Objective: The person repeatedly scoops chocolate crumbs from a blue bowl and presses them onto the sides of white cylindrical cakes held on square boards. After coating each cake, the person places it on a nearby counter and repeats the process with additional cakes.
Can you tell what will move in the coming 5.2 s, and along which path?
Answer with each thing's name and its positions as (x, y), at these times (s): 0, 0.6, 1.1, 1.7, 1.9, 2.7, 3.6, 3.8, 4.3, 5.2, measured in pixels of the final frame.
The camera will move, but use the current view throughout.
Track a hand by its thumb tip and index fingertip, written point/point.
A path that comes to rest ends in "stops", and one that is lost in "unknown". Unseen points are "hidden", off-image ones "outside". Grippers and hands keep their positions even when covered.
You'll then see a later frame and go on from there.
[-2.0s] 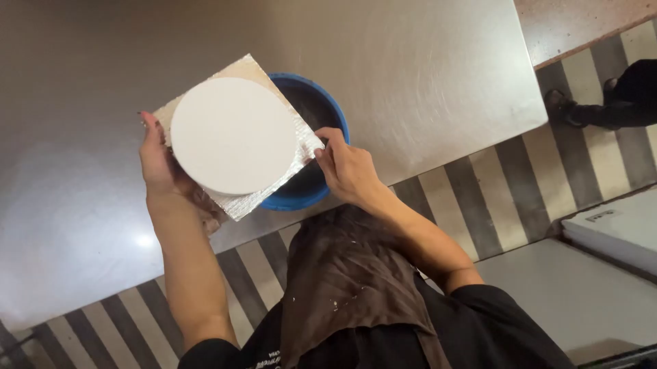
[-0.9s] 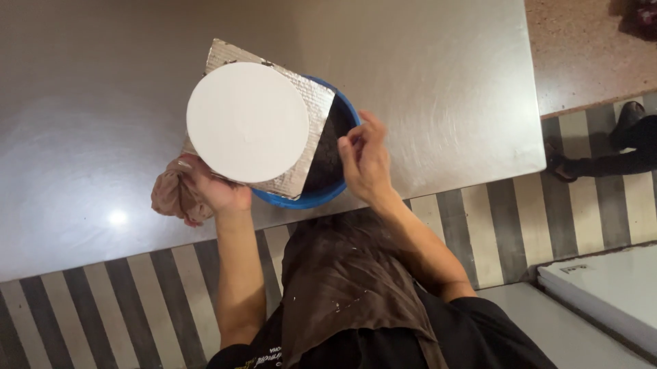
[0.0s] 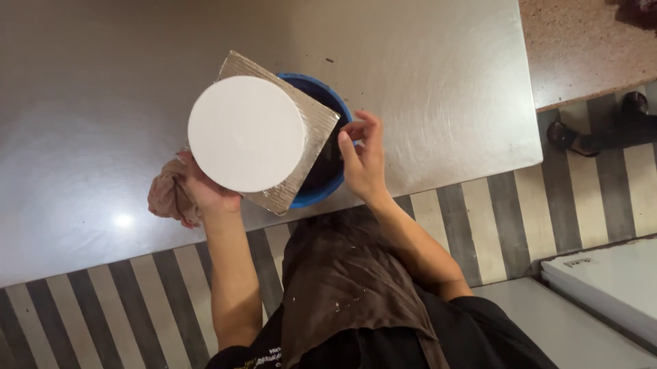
white round cake on square foil board: (251, 133) (363, 146) (418, 148) (410, 152) (409, 149) (384, 95) (349, 119) (339, 142) (425, 126) (403, 132)
chocolate crumbs: (326, 159) (326, 159) (316, 147) (324, 125) (339, 125) (323, 170) (323, 170) (318, 162) (308, 146) (286, 134)
left hand: (180, 154)/(203, 132) (281, 187)/(313, 162) (350, 165)/(332, 150) (310, 100)/(330, 95) (329, 109)/(353, 100) (298, 154)/(285, 124) (280, 138)/(302, 115) (268, 127)/(299, 117) (343, 158)/(327, 138) (306, 105)/(336, 84)
right hand: (343, 135)/(355, 114) (420, 126)/(397, 118) (460, 136)/(444, 120) (446, 147)/(432, 131) (444, 145)/(431, 130) (465, 79)/(428, 56) (409, 128)/(386, 113) (418, 119)/(381, 124) (452, 121)/(440, 106) (434, 130)/(423, 115)

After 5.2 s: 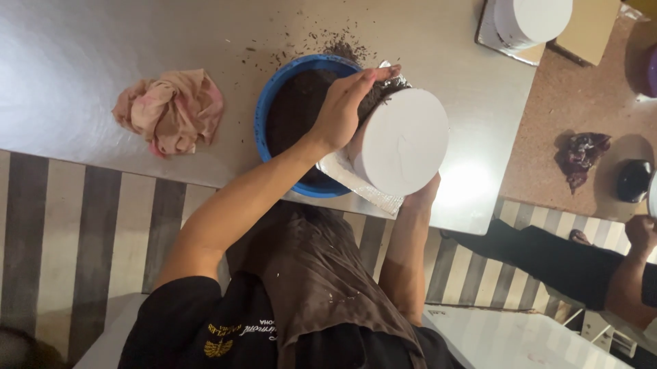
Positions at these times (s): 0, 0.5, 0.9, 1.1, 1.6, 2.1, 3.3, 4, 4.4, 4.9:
white round cake on square foil board: (397, 141) (404, 113) (416, 92) (417, 85) (355, 83) (310, 46) (353, 133) (417, 189) (412, 166) (399, 147)
chocolate crumbs: (374, 97) (330, 160) (330, 160) (330, 160) (330, 160) (330, 160) (330, 160) (330, 160) (374, 124) (419, 93)
left hand: (369, 74)/(395, 70) (350, 128)/(341, 69) (319, 121)/(324, 83) (324, 122)/(326, 79) (280, 72)/(292, 97) (233, 5)/(256, 7) (331, 84)/(346, 92) (361, 153)/(361, 118) (354, 127)/(341, 124) (386, 69)/(410, 79)
right hand: (426, 153)/(420, 136) (437, 141)/(426, 117) (479, 115)/(457, 88) (482, 112)/(459, 81) (385, 129)/(373, 113) (361, 122)/(372, 101) (430, 133)/(394, 126) (457, 173)/(438, 159) (452, 166)/(438, 150) (440, 153)/(425, 138)

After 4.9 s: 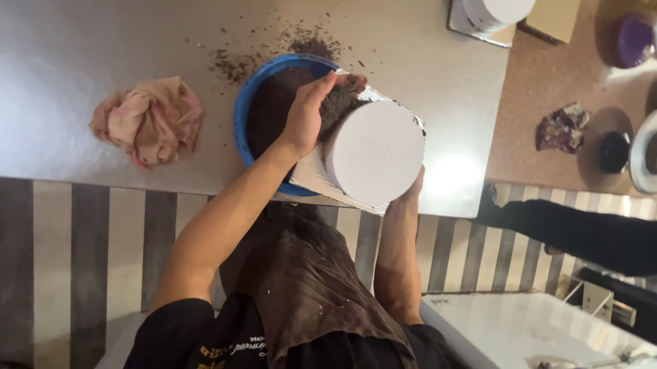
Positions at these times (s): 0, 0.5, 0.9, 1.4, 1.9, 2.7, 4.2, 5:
white round cake on square foil board: (372, 149) (364, 103) (377, 100) (395, 100) (392, 100) (382, 121) (302, 89) (281, 78)
chocolate crumbs: (338, 103) (365, 83) (312, 159) stops
left hand: (331, 75)/(359, 83) (352, 105)/(374, 69) (347, 124)/(350, 102) (327, 135)/(339, 99) (321, 133)/(337, 91) (310, 138)/(322, 120) (234, 70)/(267, 63) (192, 49)/(211, 40)
right hand: (413, 151)/(397, 137) (431, 125)/(401, 109) (434, 122)/(402, 112) (451, 122)/(420, 111) (452, 127)/(423, 116) (416, 145)/(402, 123) (384, 136)/(403, 121) (357, 132)/(367, 112)

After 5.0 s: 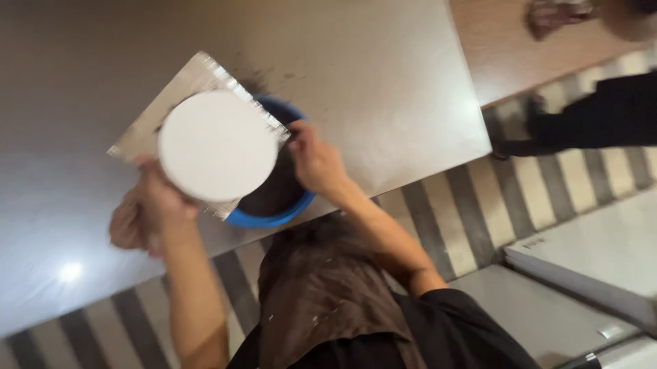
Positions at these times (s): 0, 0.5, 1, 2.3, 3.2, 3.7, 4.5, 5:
white round cake on square foil board: (214, 142) (233, 151) (250, 159) (192, 159) (207, 137) (189, 145) (230, 159) (231, 135)
right hand: (293, 147)/(290, 127) (330, 139)/(324, 131) (310, 128)/(292, 137) (276, 160)/(270, 141) (278, 140)/(262, 131) (282, 146)/(276, 125) (299, 120)/(284, 135) (297, 149)/(285, 140)

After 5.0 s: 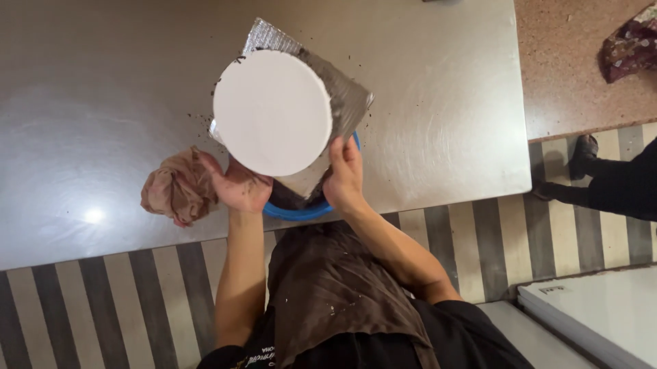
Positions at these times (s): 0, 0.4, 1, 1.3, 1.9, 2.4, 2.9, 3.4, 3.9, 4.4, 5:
white round cake on square foil board: (275, 112) (287, 142) (406, 122) (405, 127) (380, 121) (381, 104) (353, 95) (357, 93) (302, 112) (265, 126) (281, 151)
chocolate crumbs: hidden hidden (292, 160) (307, 170) (306, 119) (297, 188) stops
left hand: (198, 153)/(237, 124) (230, 135)/(256, 125) (324, 187)/(303, 163) (315, 164)/(305, 164) (284, 107)/(311, 97) (295, 150)/(272, 123) (273, 152)/(263, 121) (275, 132)/(277, 141) (234, 126)/(268, 108) (195, 142)/(215, 121) (185, 163)/(233, 136)
right hand: (336, 140)/(326, 128) (370, 140)/(341, 121) (443, 127)/(429, 114) (438, 133)/(426, 118) (421, 137)/(407, 120) (433, 128)/(413, 107) (425, 81)/(406, 65) (422, 90)/(398, 74) (378, 116)/(370, 104) (338, 127)/(337, 109) (317, 107)/(301, 117)

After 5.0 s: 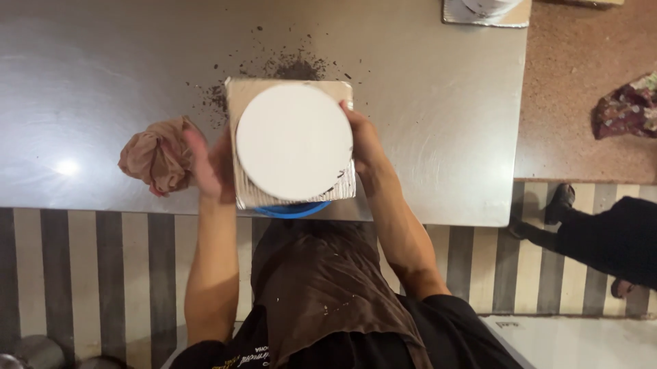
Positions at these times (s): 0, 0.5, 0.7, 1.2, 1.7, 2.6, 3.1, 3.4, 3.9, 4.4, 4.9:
white round cake on square foil board: (293, 141) (238, 121) (246, 119) (280, 137) (283, 168) (382, 246) outside outside outside outside outside
left hand: (194, 134)/(246, 116) (156, 134)/(196, 107) (163, 122)/(197, 100) (213, 103)/(252, 100) (234, 112)/(255, 120) (252, 147)/(266, 140) (379, 233)/(387, 233) (438, 359)/(444, 358) (450, 352)/(452, 351) (463, 355)/(462, 353) outside
right hand: (338, 105)/(319, 111) (338, 132)/(350, 119) (332, 138)/(338, 120) (357, 168)/(348, 157) (346, 237)/(346, 217) (389, 314)/(393, 290) outside outside outside outside outside

